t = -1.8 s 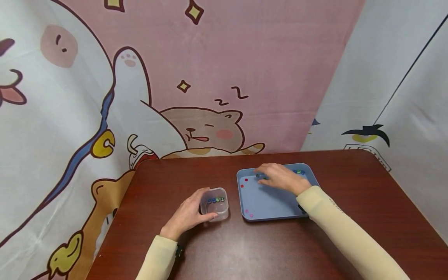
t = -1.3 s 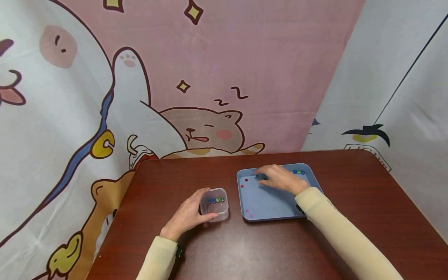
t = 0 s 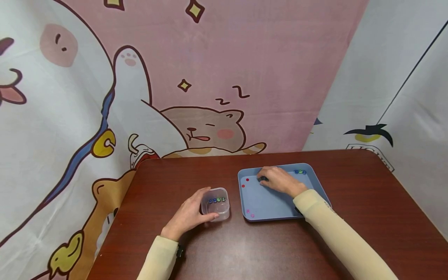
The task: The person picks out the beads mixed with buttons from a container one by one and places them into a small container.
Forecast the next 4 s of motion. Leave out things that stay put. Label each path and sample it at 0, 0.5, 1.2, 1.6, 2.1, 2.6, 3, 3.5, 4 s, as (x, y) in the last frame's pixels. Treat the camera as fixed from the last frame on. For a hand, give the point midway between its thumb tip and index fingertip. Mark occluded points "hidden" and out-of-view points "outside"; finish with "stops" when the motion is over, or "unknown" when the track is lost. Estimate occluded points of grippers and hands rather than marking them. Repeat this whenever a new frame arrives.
clear yellowish glass bead: (259, 179) (260, 176) (261, 170) (261, 170) (260, 170) (253, 174) (244, 180) (228, 190) (220, 197)

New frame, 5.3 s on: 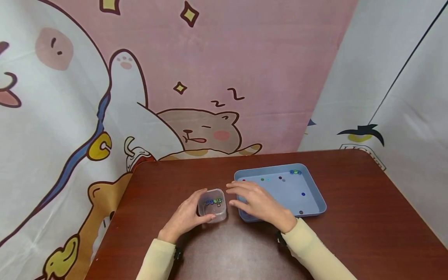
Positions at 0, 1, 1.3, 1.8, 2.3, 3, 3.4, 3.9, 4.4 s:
right hand: (233, 199) (288, 176) (291, 175) (293, 175) (294, 176) (294, 175) (296, 174) (293, 178) (292, 181)

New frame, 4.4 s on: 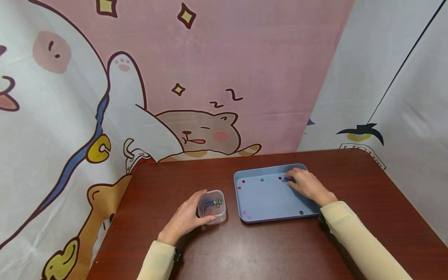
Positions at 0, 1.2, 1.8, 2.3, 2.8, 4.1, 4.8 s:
blue glass bead: (286, 179) (287, 175) (276, 180) (265, 184) (250, 189) (220, 201) (218, 204)
right hand: (292, 181) (293, 177) (283, 182) (270, 186) (255, 191) (225, 202) (224, 205)

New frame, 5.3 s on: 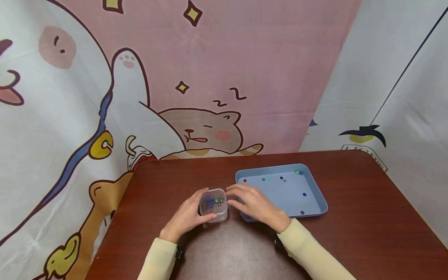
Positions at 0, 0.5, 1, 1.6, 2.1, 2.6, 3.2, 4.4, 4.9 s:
green glass bead: (297, 172) (297, 172) hidden hidden hidden hidden hidden (267, 174) (256, 175)
blue glass bead: (301, 173) (301, 173) hidden hidden hidden hidden hidden (281, 173) (280, 173)
right hand: (232, 200) (261, 188) (285, 179) (295, 176) (295, 175) (295, 175) (289, 179) (291, 176) (290, 173)

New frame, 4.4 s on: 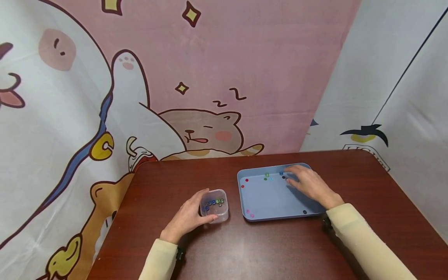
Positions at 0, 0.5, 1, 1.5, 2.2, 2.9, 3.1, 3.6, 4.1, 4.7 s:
green glass bead: (267, 175) (255, 176) stops
blue glass bead: (282, 173) (281, 174) (281, 174) (281, 174) (281, 174) (281, 174) (280, 176) (281, 176) (279, 167) (273, 168)
right hand: (292, 176) (290, 173) (290, 173) (288, 170) (285, 174) (285, 177) (285, 178) (286, 178) (284, 170) (279, 169)

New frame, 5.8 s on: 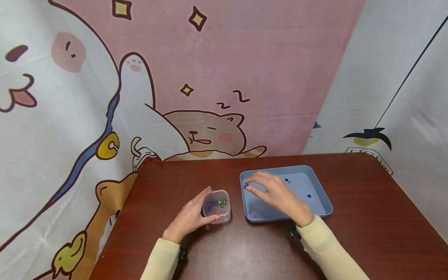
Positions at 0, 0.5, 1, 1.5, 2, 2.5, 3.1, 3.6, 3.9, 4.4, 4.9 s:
blue glass bead: (246, 184) (229, 194) (223, 202) (222, 203) (219, 207) stops
right hand: (250, 187) (234, 196) (227, 203) (226, 204) (237, 198) (255, 190) (263, 183) stops

